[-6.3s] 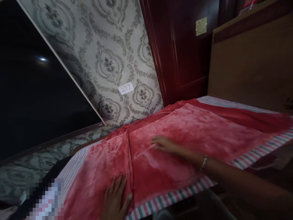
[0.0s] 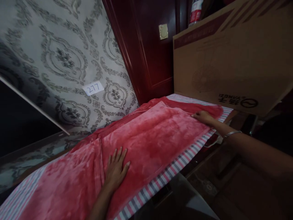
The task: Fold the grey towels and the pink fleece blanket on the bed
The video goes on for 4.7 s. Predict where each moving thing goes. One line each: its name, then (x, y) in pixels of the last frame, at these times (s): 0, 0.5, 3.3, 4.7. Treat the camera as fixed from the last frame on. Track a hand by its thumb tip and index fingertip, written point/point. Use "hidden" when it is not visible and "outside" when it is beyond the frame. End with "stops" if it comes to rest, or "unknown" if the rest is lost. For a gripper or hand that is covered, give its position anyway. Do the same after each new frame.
left hand: (126, 162)/(126, 150) (126, 162)/(126, 150) (132, 180)/(141, 173) (133, 181)/(143, 168)

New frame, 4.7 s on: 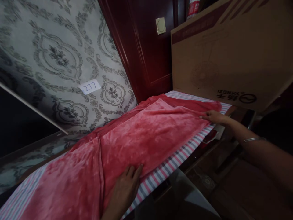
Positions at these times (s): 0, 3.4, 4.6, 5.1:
pink fleece blanket: (129, 147) (139, 145) (136, 155) (134, 153)
left hand: (132, 178)/(141, 165) (133, 116)/(133, 118) (121, 126)/(120, 128) (113, 130)/(111, 132)
right hand: (193, 118)/(204, 121) (200, 118)/(202, 117) unknown

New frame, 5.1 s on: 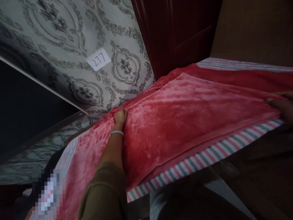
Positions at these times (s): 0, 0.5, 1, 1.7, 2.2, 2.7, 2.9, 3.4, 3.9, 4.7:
left hand: (127, 110)/(125, 111) (145, 115)/(144, 117) (186, 150)/(183, 150) (167, 155)/(163, 138) (167, 154)/(165, 136) (172, 140)/(178, 131) (183, 138)/(183, 121) (187, 142)/(188, 123) (184, 140)/(188, 123) (185, 143)/(187, 122)

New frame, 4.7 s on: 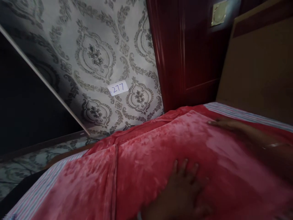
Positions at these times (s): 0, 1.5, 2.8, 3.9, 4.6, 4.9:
pink fleece blanket: (153, 168) (128, 203) (127, 200) (123, 206) (122, 202) (120, 206)
left hand: (214, 215)/(212, 177) (127, 184)/(128, 173) (134, 147)/(132, 147) (126, 144)/(124, 142) (130, 160)/(129, 159) (133, 169)/(132, 170)
right hand: (208, 120)/(208, 124) outside/(129, 214) outside outside outside outside

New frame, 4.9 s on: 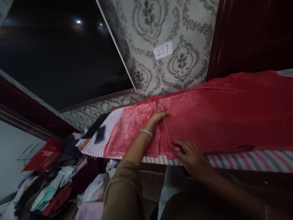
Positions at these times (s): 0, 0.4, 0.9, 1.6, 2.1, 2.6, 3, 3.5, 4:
left hand: (169, 113)/(167, 114) (173, 133)/(169, 133) (178, 139)/(169, 140) (175, 132)/(172, 126) (167, 109)/(159, 103) unknown
right hand: (179, 151)/(171, 150) (179, 152)/(171, 151) (178, 152)/(171, 151) (203, 132)/(196, 128) (206, 138)/(200, 128) (206, 138)/(199, 128) (180, 154)/(172, 141) (178, 150)/(168, 142) (179, 140)/(172, 136)

